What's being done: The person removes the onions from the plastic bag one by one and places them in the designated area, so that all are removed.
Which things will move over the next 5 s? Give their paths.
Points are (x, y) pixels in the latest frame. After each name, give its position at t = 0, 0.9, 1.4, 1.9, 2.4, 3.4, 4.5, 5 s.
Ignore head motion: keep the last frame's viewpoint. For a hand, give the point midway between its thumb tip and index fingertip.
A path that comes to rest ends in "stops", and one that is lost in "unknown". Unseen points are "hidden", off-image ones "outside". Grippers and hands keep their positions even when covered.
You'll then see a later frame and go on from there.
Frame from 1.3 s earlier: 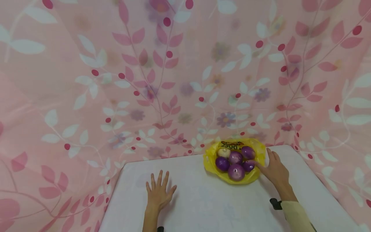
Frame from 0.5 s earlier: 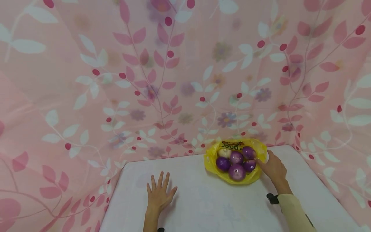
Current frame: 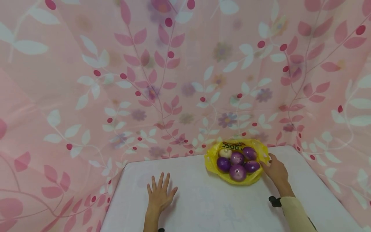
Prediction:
left hand: (171, 182) (176, 182) (189, 180) (203, 176) (217, 174) (232, 172) (239, 172) (239, 174)

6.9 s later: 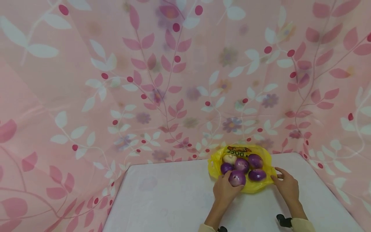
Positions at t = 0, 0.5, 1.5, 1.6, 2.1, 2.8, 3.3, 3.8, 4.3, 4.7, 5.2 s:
light purple and white onion: (237, 179) (230, 179) (204, 175) (201, 174) (192, 175) (184, 175) (183, 174) (184, 175) (183, 168) stops
left hand: (237, 180) (229, 179) (203, 175) (201, 175) (191, 176) (183, 176) (182, 175) (181, 176) (183, 175) stops

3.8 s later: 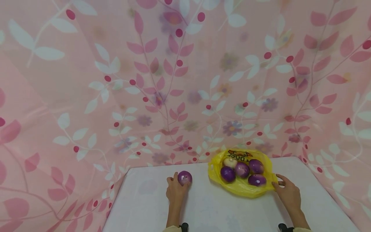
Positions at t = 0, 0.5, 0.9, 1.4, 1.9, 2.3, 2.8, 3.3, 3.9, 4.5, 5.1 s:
left hand: (181, 179) (183, 178) (183, 176) (183, 176) (194, 176) (202, 175) (214, 173) (221, 171) (226, 172) stops

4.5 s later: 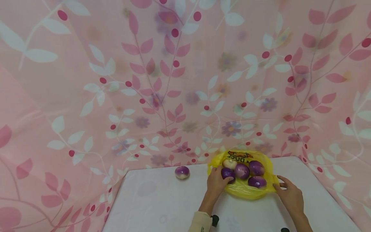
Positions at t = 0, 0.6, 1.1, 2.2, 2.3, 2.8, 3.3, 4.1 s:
dark purple onion: (228, 175) (229, 174) (229, 175) (230, 175) (230, 175) (228, 174) (221, 172) (201, 170)
left hand: (226, 174) (228, 174) (229, 176) (229, 176) (229, 176) (227, 175) (220, 172) (200, 171)

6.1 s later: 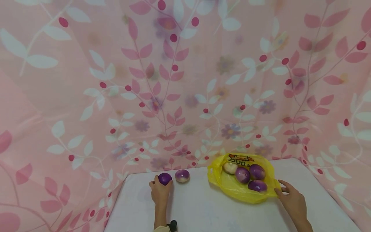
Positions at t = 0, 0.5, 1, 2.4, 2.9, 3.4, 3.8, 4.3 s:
left hand: (163, 180) (163, 182) (163, 181) (190, 180) (205, 181) (221, 181) (232, 183) (242, 182)

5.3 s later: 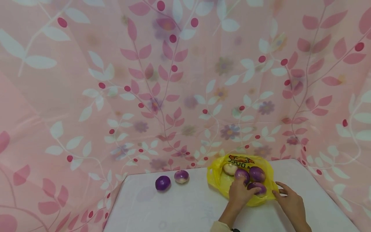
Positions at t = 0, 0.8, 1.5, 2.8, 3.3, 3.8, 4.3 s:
oval purple onion: (257, 188) (258, 188) (257, 188) (248, 183) (241, 181) (231, 181) (219, 182)
left hand: (253, 188) (258, 191) (257, 191) (248, 184) (241, 182) (232, 182) (219, 182)

